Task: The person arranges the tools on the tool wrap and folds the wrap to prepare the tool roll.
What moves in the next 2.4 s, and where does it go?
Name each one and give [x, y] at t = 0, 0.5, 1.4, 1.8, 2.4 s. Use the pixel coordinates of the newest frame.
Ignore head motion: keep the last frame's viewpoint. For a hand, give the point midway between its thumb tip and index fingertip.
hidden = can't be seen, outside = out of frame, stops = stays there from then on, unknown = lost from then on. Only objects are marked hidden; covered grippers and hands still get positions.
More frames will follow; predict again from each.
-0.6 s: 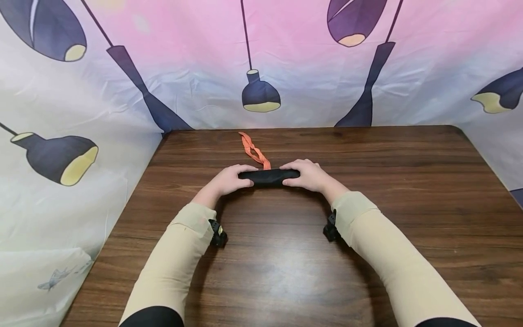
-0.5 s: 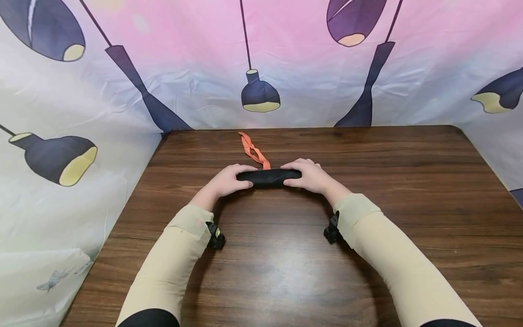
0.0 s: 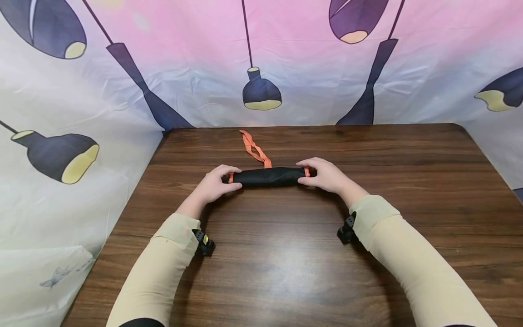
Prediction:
left hand: [235, 178] [234, 173] [234, 166] stops

